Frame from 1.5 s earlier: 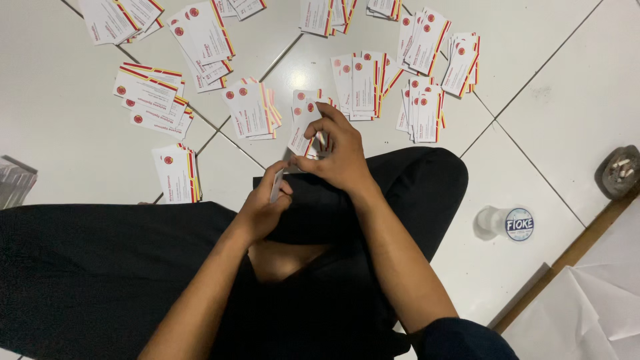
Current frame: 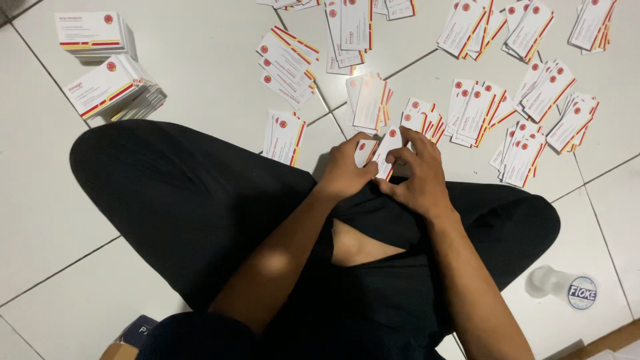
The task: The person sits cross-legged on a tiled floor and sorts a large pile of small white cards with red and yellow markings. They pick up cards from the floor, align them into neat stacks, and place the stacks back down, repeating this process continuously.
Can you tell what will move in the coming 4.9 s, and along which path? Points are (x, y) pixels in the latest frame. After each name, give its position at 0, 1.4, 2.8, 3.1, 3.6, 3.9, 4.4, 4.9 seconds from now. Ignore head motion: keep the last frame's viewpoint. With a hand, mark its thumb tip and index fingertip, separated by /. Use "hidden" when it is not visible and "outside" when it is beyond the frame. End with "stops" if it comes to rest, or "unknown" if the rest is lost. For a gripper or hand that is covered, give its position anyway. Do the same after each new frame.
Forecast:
small bunch of white business cards: (385, 153) (296, 96) (393, 124) (395, 125) (398, 123) (394, 127) (392, 127) (385, 124)
left hand: (372, 164)/(375, 148) (304, 105)/(294, 90) (383, 140)/(381, 126) (390, 139)/(385, 127) (382, 137)/(380, 133) (383, 139)/(381, 136) (383, 139)/(380, 135) (376, 136)/(374, 131)
right hand: (375, 180)/(391, 161) (502, 332)/(488, 290) (396, 151)/(404, 144) (400, 146)/(409, 138) (401, 144)/(411, 137) (396, 147)/(404, 138) (394, 147)/(399, 138) (391, 149)/(397, 132)

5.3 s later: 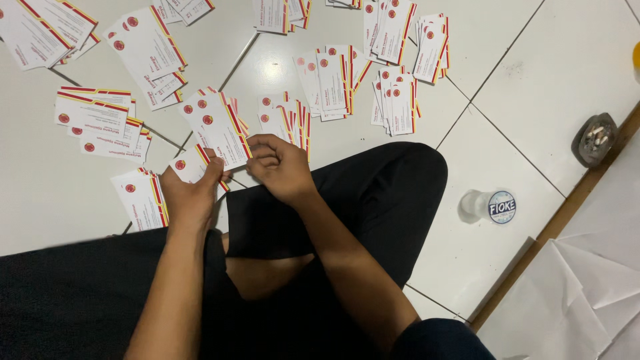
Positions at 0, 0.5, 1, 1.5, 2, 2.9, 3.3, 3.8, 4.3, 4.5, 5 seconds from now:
small bunch of white business cards: (224, 139) (226, 137) (228, 132) (232, 131) (233, 117) (176, 152) (206, 144) (217, 157) (208, 164) (38, 131) (28, 135)
left hand: (222, 157)/(216, 151) (220, 157)/(215, 149) (221, 156)/(219, 153) (219, 154)/(217, 170) (208, 149)/(212, 166) (172, 130)/(178, 139) (160, 140)/(175, 125) (185, 162)/(198, 150) (201, 184)/(196, 161) (52, 160)/(42, 138) (35, 155)/(31, 133)
right hand: (247, 163)/(247, 143) (249, 158)/(248, 146) (244, 155)/(247, 141) (255, 156)/(256, 142) (258, 141)/(262, 127) (195, 153)/(200, 111) (220, 161)/(224, 141) (233, 168)/(231, 162) (239, 194)/(242, 179) (274, 175)/(269, 172) (247, 220)/(238, 221)

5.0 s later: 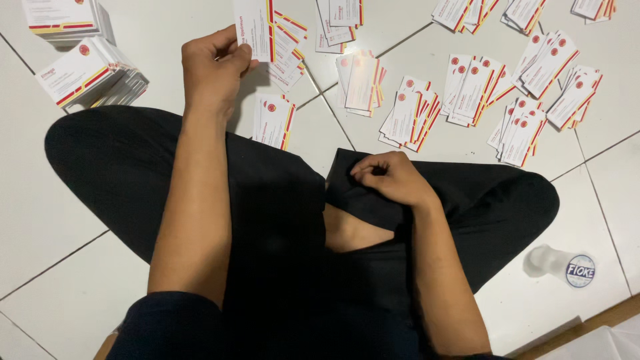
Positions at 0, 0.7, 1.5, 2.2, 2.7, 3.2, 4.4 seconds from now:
small bunch of white business cards: (254, 28) (285, 38) (254, 12) (234, 2) (214, 3) (230, 10) (316, 117)
stack of white business cards: (273, 121) (273, 121) (273, 121) (262, 118) (260, 122) (258, 126) (307, 133)
left hand: (249, 46)/(256, 27) (268, 59)/(262, 27) (238, 36)/(236, 13) (220, 31)/(216, 8) (201, 30)/(196, 8) (217, 31)/(215, 9) (316, 147)/(327, 127)
right hand: (360, 178)/(351, 175) (360, 169)/(355, 169) (276, 117)/(294, 98) (259, 133)/(275, 112) (254, 142)/(275, 105) (261, 143)/(272, 106) (326, 133)/(319, 113)

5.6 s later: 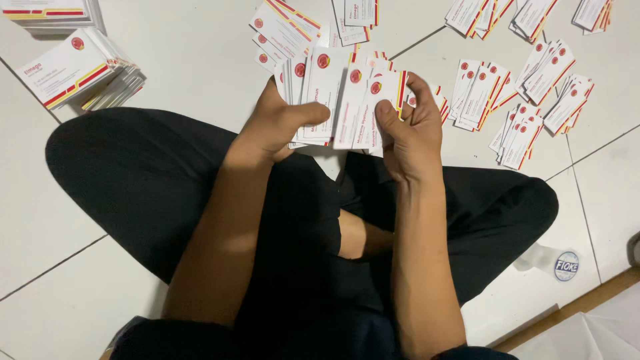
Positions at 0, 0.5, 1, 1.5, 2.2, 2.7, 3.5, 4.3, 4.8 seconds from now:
small bunch of white business cards: (370, 108) (365, 113) (344, 124) (362, 92) (340, 87) (322, 74) (293, 53) stops
stack of white business cards: (310, 97) (302, 98) (300, 76) (289, 63) (175, 38) (215, 48) (336, 128) (366, 138) (369, 150)
left hand: (325, 111)/(325, 69) (344, 120)/(339, 66) (321, 95)/(314, 59) (293, 53)/(303, 48) (171, 23)/(203, 19) (230, 45)/(216, 12) (354, 137)/(342, 86) (387, 149)/(364, 112) (392, 146)/(378, 117)
right hand: (381, 104)/(399, 76) (367, 106)/(377, 75) (350, 120)/(366, 101) (362, 90)/(384, 75) (345, 83)/(352, 59) (332, 37)/(346, 17) (357, 142)/(373, 117) (415, 138)/(425, 122) (384, 157)/(396, 128)

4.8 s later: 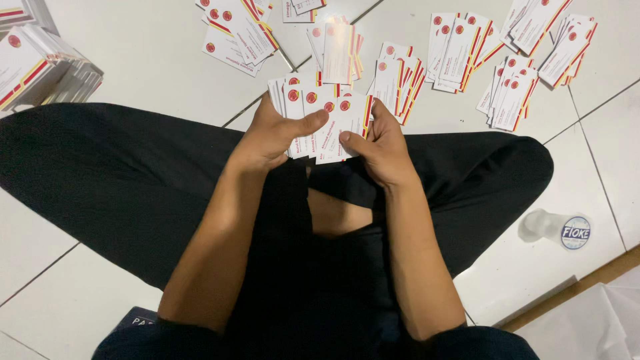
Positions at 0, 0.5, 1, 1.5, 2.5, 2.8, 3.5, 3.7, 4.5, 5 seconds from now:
stack of white business cards: (318, 122) (256, 88) (301, 110) (315, 127) (324, 132) (328, 136) (323, 138) (319, 129) (315, 123) (325, 119)
left hand: (336, 114)/(326, 86) (272, 98)/(278, 61) (335, 131)/(325, 88) (333, 142)/(335, 103) (351, 141)/(345, 122) (354, 151)/(349, 132) (346, 151)/(341, 142) (345, 131)/(338, 127) (336, 103)/(329, 101) (355, 126)/(347, 109)
right hand: (334, 128)/(347, 96) (328, 132)/(318, 118) (344, 147)/(327, 114) (329, 148)/(327, 123) (326, 172)/(352, 88) (333, 163)/(360, 87) (340, 139)/(392, 76) (333, 145)/(382, 79) (321, 172)/(340, 105) (333, 157)/(358, 90)

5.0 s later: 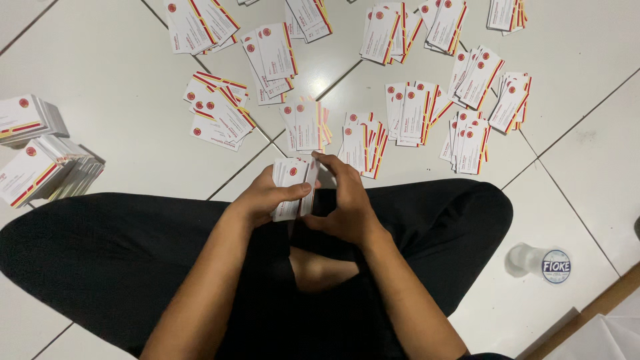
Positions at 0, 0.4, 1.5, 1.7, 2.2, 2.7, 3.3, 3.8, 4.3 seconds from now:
stack of white business cards: (294, 187) (290, 179) (282, 178) (284, 171) (283, 191) (290, 198) (289, 198) (282, 195) (239, 181)
left hand: (319, 192)/(314, 175) (312, 179)/(305, 161) (295, 182)/(287, 159) (309, 172)/(294, 154) (298, 197)/(284, 165) (300, 208)/(287, 174) (302, 200)/(291, 171) (301, 195)/(288, 168) (249, 161)/(246, 163)
right hand: (305, 219)/(320, 159) (313, 196)/(314, 187) (454, 48)/(459, 44) (299, 183)/(312, 153) (308, 188)/(315, 168) (324, 188)/(331, 174) (313, 198)/(319, 179) (317, 195)/(319, 180) (313, 187)/(310, 172)

